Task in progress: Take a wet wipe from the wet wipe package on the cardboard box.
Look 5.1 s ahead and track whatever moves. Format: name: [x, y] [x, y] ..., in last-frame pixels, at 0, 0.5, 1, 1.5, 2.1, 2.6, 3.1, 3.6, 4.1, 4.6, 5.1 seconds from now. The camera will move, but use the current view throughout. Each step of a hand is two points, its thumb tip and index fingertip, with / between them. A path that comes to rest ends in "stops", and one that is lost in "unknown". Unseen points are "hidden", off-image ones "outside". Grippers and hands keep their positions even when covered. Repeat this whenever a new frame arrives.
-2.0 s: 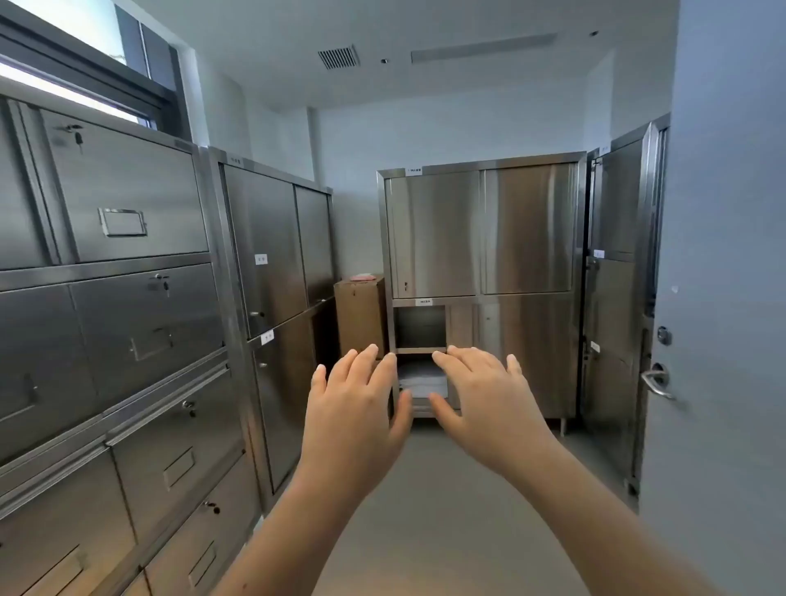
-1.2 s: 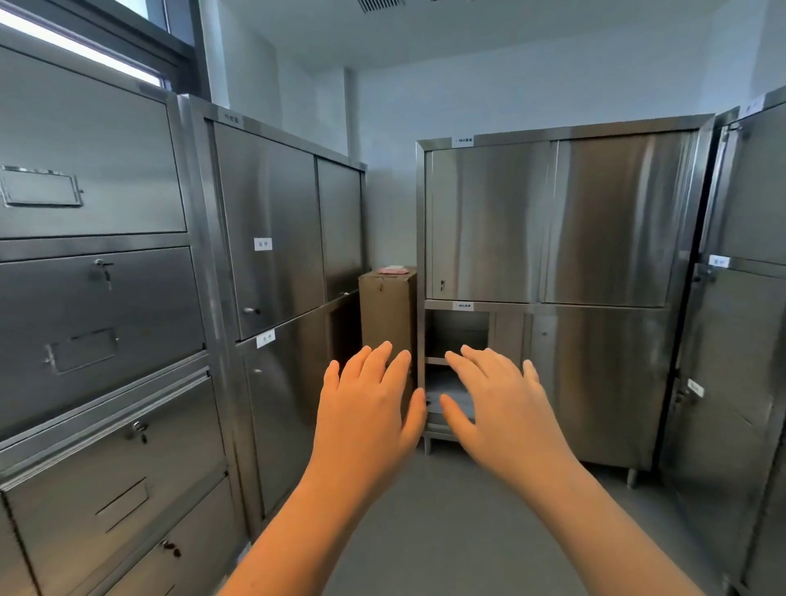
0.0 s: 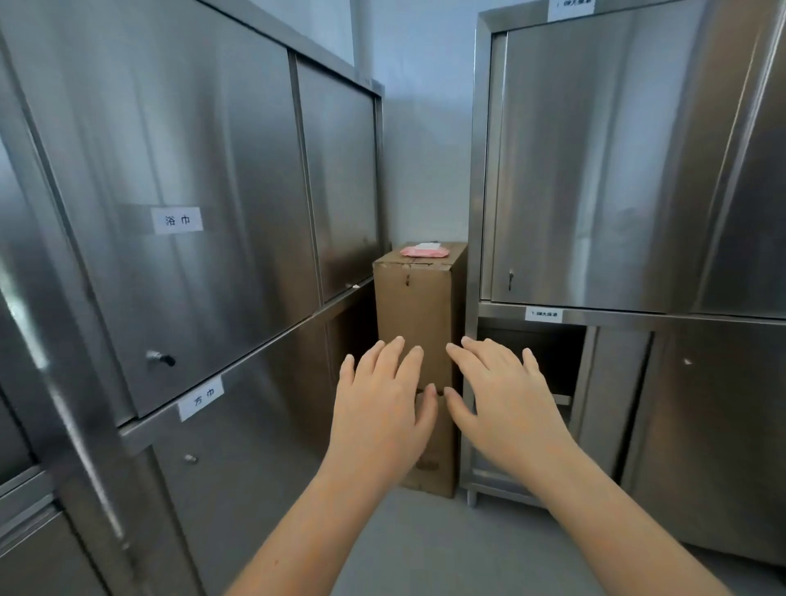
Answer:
left hand: [433, 378]/[423, 335] [420, 314]/[412, 293] [372, 278]/[369, 265] [385, 270]/[384, 260] [413, 250]/[412, 241] [416, 247]/[416, 241] stops
right hand: [442, 380]/[441, 330] [427, 320]/[427, 295] [378, 280]/[380, 264] [389, 266]/[392, 254] [417, 250]/[418, 241] [417, 244]/[418, 236] [417, 248]/[418, 245] stops

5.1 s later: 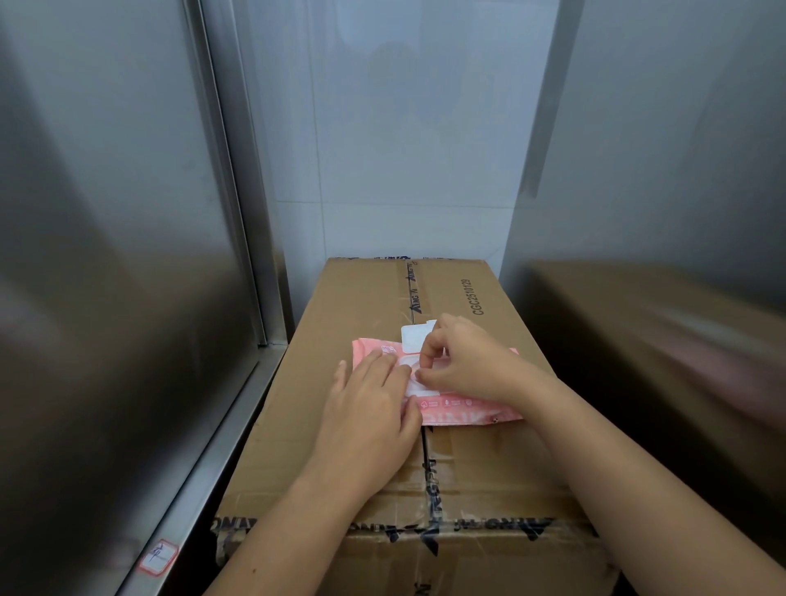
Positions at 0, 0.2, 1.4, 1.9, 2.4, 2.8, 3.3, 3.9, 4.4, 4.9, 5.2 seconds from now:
white wet wipe: hidden hidden hidden hidden [455, 371] [451, 363] [441, 340] [414, 316] [424, 321] [442, 335] [447, 357]
wipe package seal sticker: [424, 375] [421, 375] [479, 360] [479, 363] [478, 364] [478, 362] [477, 361] [432, 374] [431, 373] [438, 372] hidden
left hand: [416, 383]/[415, 345] [415, 384]/[417, 344] [433, 359]/[446, 351] [459, 363]/[465, 362] [455, 360]/[452, 362] [439, 340]/[445, 353] [417, 299]/[425, 309] [375, 280]/[385, 289] [391, 285]/[399, 299] [423, 299]/[430, 315] [441, 325]/[437, 335]
right hand: [411, 370]/[421, 374] [415, 369]/[422, 379] [491, 347]/[496, 353] [491, 348]/[496, 354] [488, 349]/[496, 356] [488, 349]/[497, 357] [483, 345]/[489, 352] [437, 369]/[422, 363] [439, 372]/[417, 366] [436, 333]/[449, 309] [454, 338]/[459, 340]

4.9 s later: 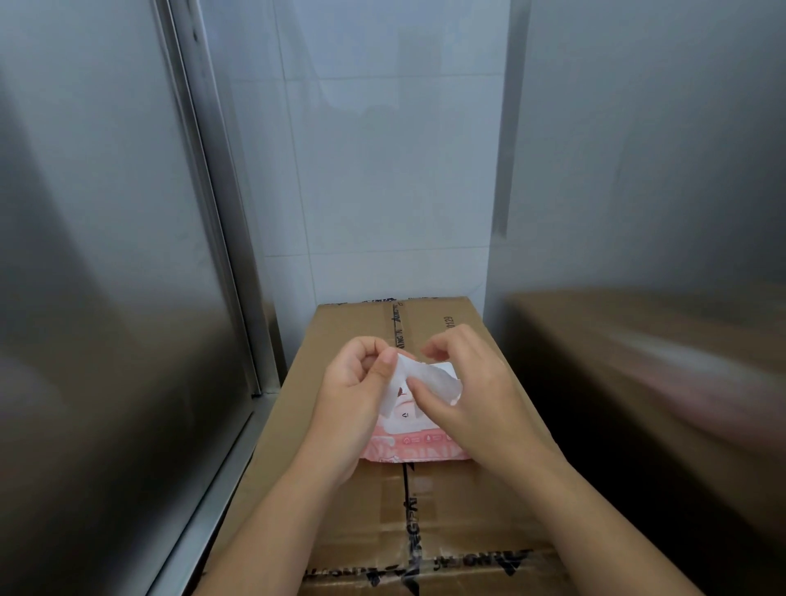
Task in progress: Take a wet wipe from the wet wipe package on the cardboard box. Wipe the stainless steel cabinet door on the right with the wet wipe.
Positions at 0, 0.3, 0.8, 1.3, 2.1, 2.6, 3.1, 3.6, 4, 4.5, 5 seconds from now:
white wet wipe: [411, 376] [415, 397] [441, 425] [403, 552] hidden hidden hidden hidden hidden hidden hidden
left hand: [393, 344]/[399, 358] [408, 367]/[405, 376] [434, 423]/[430, 412] [396, 511]/[394, 508] unknown
right hand: [406, 375]/[417, 352] [421, 379]/[426, 380] [458, 398]/[463, 411] [399, 510]/[397, 480] unknown

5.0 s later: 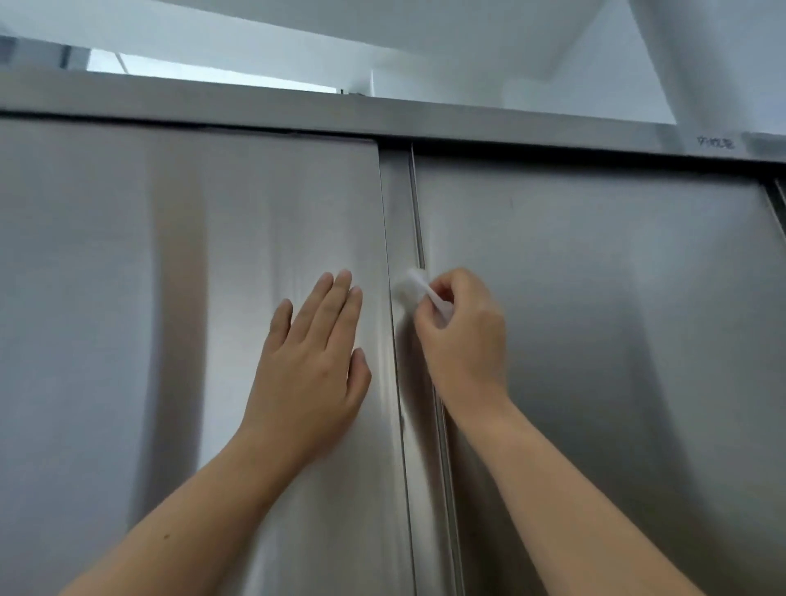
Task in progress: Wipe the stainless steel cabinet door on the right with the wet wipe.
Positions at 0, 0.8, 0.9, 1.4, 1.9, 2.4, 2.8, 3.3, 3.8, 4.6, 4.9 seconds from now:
white wet wipe: [426, 291] [416, 296] [413, 295] [408, 250] [405, 205] [406, 217] [403, 172] [403, 190] [414, 258] [426, 341] [421, 306]
left hand: [354, 343]/[348, 292] [353, 347]/[347, 296] [352, 347]/[346, 297] [360, 334]/[352, 279] [365, 298]/[360, 250] [367, 297]/[361, 248] [365, 299]/[360, 251] [365, 299]/[359, 248] [366, 300]/[358, 250] [364, 406]/[350, 337] [368, 421]/[354, 353]
right hand: [430, 296]/[431, 297] [408, 332]/[410, 280] [400, 330]/[407, 273] [394, 284]/[407, 228] [393, 229]/[404, 182] [390, 246]/[401, 194] [394, 197]/[403, 152] [391, 217]/[402, 168] [397, 294]/[404, 234] [399, 384]/[420, 319] [397, 344]/[419, 284]

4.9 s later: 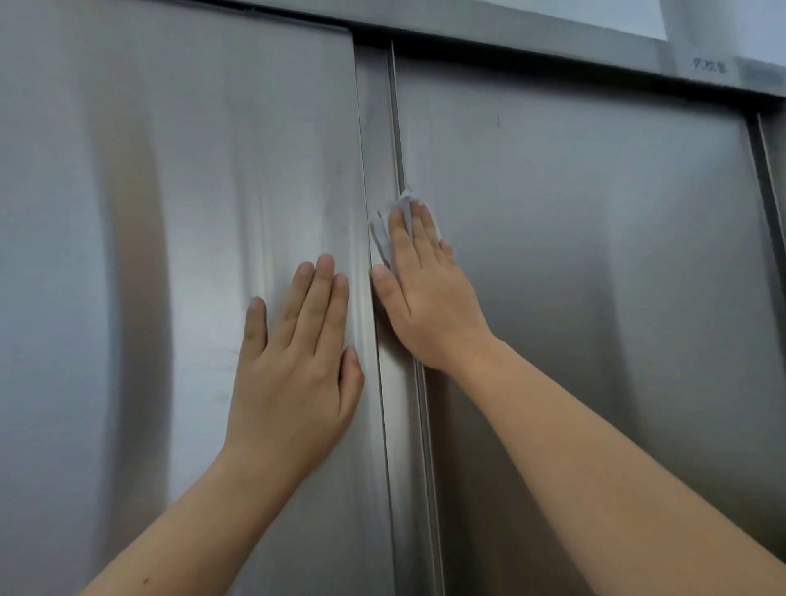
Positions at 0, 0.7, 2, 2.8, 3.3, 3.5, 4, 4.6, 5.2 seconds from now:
white wet wipe: [399, 225] [412, 319] [433, 544] outside outside outside outside outside [425, 500]
left hand: [344, 339]/[328, 272] [356, 425]/[339, 353] outside/[360, 521] outside outside outside outside outside [347, 544]/[341, 464]
right hand: [374, 265]/[398, 202] [371, 367]/[405, 295] outside/[428, 523] outside/[436, 590] outside outside outside outside [404, 555]/[421, 472]

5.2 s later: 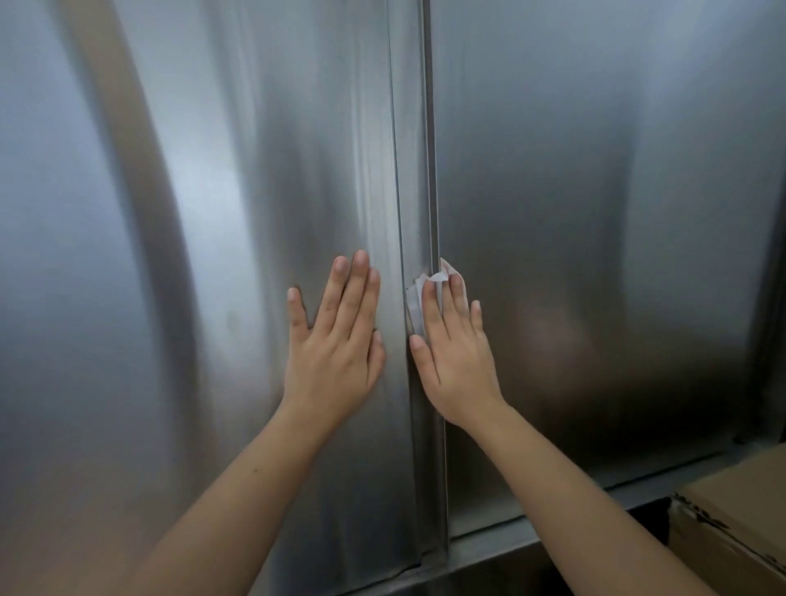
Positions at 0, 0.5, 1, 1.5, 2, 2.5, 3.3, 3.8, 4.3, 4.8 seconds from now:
white wet wipe: [432, 295] [426, 88] outside outside outside outside outside outside outside outside
left hand: [371, 320]/[364, 263] [351, 136]/[343, 66] outside outside outside [311, 1]/outside [306, 10]/outside [307, 10]/outside [305, 11]/outside [307, 16]/outside
right hand: [414, 329]/[429, 277] [400, 128]/[425, 53] outside outside outside outside outside outside outside outside

